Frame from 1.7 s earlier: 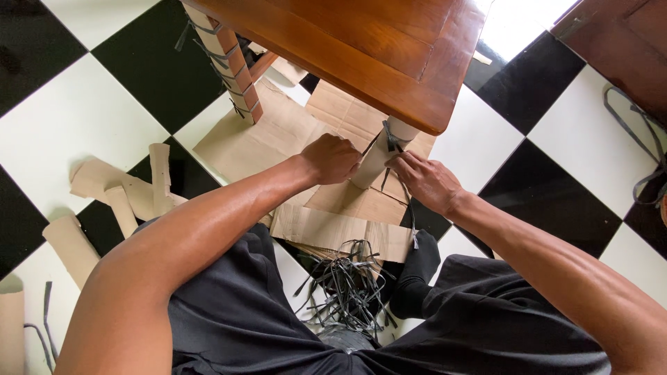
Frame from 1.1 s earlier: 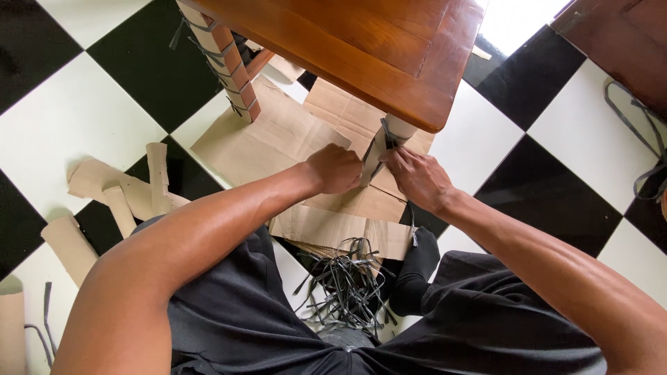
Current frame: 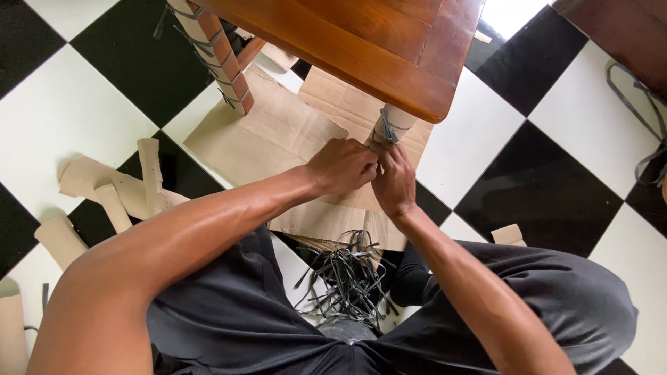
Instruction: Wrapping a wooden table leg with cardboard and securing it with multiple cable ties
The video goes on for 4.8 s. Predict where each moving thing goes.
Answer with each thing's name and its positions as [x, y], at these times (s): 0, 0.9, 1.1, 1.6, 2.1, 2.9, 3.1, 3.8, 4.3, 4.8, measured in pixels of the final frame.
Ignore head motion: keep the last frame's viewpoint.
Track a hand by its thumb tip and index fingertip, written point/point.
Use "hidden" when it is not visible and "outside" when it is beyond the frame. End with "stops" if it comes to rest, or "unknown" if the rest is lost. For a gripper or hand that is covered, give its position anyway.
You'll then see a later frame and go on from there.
dark grey plastic tie strip: [375, 153] [383, 146] [387, 144] [379, 143] [378, 140] [380, 140] [382, 140] [378, 143] stops
left hand: [373, 165]/[358, 173] [365, 143]/[369, 135] [376, 149]/[367, 153] [370, 139]/[371, 141] [352, 120]/[359, 124] [353, 122]/[355, 127] [366, 128]/[361, 130] [374, 137]/[370, 140] [371, 140]/[369, 142] [372, 144]/[367, 147]
right hand: [373, 158]/[367, 147] [376, 149]/[377, 152] [380, 148]/[382, 152] [379, 145]/[381, 152] [397, 149]/[397, 156] [394, 148]/[387, 153] [395, 145]/[388, 151] [370, 151]/[369, 156] [367, 153]/[366, 154] [374, 149]/[369, 151]

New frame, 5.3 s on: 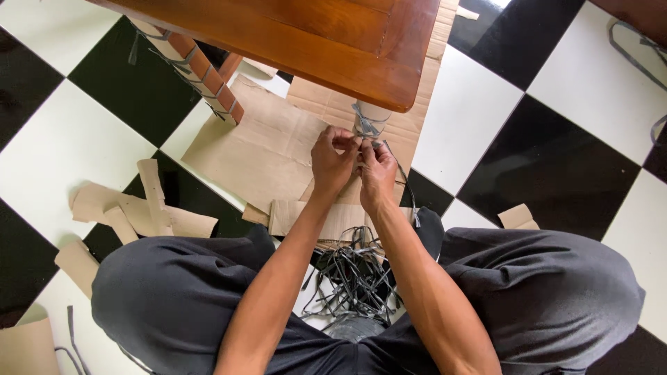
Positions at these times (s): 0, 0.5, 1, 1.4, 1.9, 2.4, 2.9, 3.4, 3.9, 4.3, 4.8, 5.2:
dark grey plastic tie strip: [365, 142] [367, 141] [359, 141] [355, 126] stops
dark grey plastic tie strip: hidden hidden hidden hidden [352, 225] [353, 224] [355, 210] [412, 153] [391, 142] [372, 132] [347, 119] [341, 133]
left hand: [359, 140]/[352, 138] [360, 145]/[361, 142] [345, 136]/[347, 133] [348, 134]/[345, 129] [337, 213]/[336, 216] [348, 236]/[346, 237] [343, 237]/[334, 233] [333, 186]/[331, 196] [347, 113]/[350, 99] [344, 114]/[349, 90] [345, 122]/[341, 127] [333, 144]/[332, 152]
right hand: [363, 141]/[361, 146] [364, 143]/[361, 145] [369, 144]/[365, 145] [384, 149]/[375, 152] [362, 213]/[361, 213] [362, 221]/[369, 210] [365, 200]/[357, 204] [434, 137]/[424, 140] [387, 98]/[387, 104] [377, 116]/[375, 118] [388, 116]/[383, 120] [375, 147]/[372, 154]

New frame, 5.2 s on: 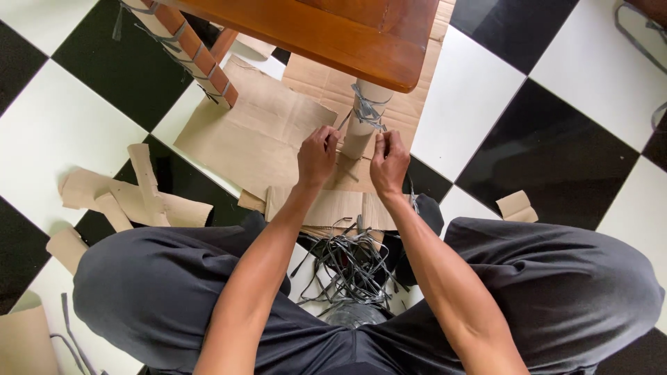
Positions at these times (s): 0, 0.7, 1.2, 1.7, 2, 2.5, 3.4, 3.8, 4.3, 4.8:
dark grey plastic tie strip: [346, 119] [364, 129] [359, 125] [359, 126] [363, 125] [361, 127] [360, 124] [358, 125] [355, 130] [350, 129]
left hand: [338, 130]/[337, 139] [349, 125]/[347, 126] [359, 124]/[358, 124] [357, 130]/[356, 127] [360, 128]/[355, 128] [359, 130]/[357, 126] [356, 128]/[354, 135] [355, 129]/[353, 136] [344, 128]/[341, 133] [335, 123]/[330, 130]
right hand: [381, 134]/[377, 141] [358, 140]/[352, 148] [345, 142]/[340, 150] [342, 146]/[338, 151] [366, 129]/[360, 136] [369, 121]/[369, 127] [357, 130]/[353, 133] [355, 128]/[358, 131] [364, 132]/[367, 135] [361, 134]/[369, 132]

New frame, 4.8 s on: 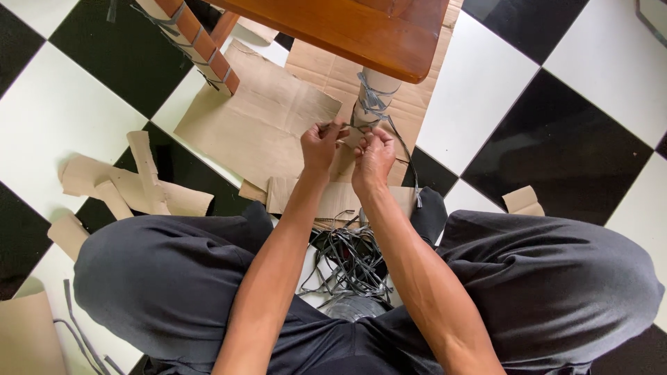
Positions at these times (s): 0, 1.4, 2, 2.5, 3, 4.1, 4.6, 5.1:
dark grey plastic tie strip: [356, 127] [356, 125] [357, 121] [361, 121] [360, 129] [363, 128] [370, 128] [364, 132]
left hand: [340, 120]/[335, 127] [327, 100]/[325, 113] [335, 106]/[333, 103] [355, 119]/[351, 121] [355, 123]/[355, 125] [360, 130]/[355, 131] [360, 134]/[362, 130] [352, 125]/[351, 126]
right hand: [367, 132]/[376, 130] [379, 138]/[381, 133] [370, 130]/[364, 135] [369, 129]/[362, 131] [354, 135]/[352, 136] [365, 128]/[360, 135] [366, 131]/[363, 140] [369, 138]/[366, 140]

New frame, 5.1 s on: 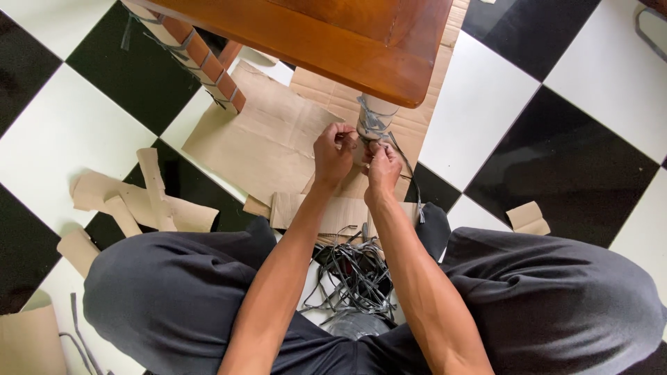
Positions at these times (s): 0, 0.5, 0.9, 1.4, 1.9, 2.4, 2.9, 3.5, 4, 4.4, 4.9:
dark grey plastic tie strip: [368, 139] [378, 122] stops
dark grey plastic tie strip: hidden hidden hidden [358, 205] [361, 182] [405, 128] [387, 119] [361, 106] [359, 124] [354, 133] [355, 135]
left hand: [356, 133]/[355, 133] [349, 137]/[343, 134] [343, 204]/[338, 205] [355, 213]/[345, 210] [361, 172]/[358, 170] [342, 135]/[340, 124] [364, 97]/[366, 98] [354, 110]/[351, 119] [348, 140]/[345, 145] [361, 149]/[361, 149] [356, 130]/[351, 139]
right hand: [373, 145]/[370, 147] [380, 168]/[371, 171] [390, 184]/[388, 183] [380, 187]/[378, 187] [365, 182]/[358, 188] [425, 137]/[419, 138] [399, 98]/[394, 100] [388, 129]/[392, 122] [371, 138]/[369, 135] [365, 141]/[360, 139] [361, 140]/[356, 134]

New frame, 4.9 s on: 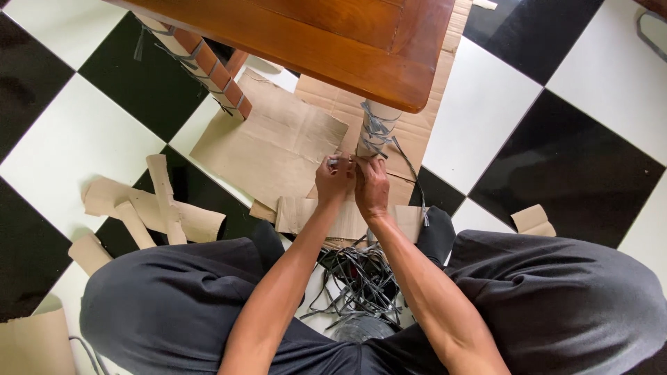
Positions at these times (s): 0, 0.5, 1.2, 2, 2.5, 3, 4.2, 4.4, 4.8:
dark grey plastic tie strip: [349, 159] [353, 156] [359, 152] [359, 152] [356, 153] [360, 154] [363, 154] [362, 158] [361, 162]
left hand: [351, 155]/[346, 163] [349, 153]/[335, 158] [358, 150]/[357, 152] [368, 149]/[367, 153] [341, 135]/[350, 143] [332, 135]/[342, 143] [356, 155]/[357, 155] stops
right hand: [356, 165]/[350, 159] [362, 160]/[361, 158] [357, 163]/[358, 162] [357, 166]/[355, 166] [364, 158]/[367, 164] [378, 167]/[378, 170] [373, 160]/[369, 162] [363, 162]/[361, 166] [353, 168]/[354, 169]

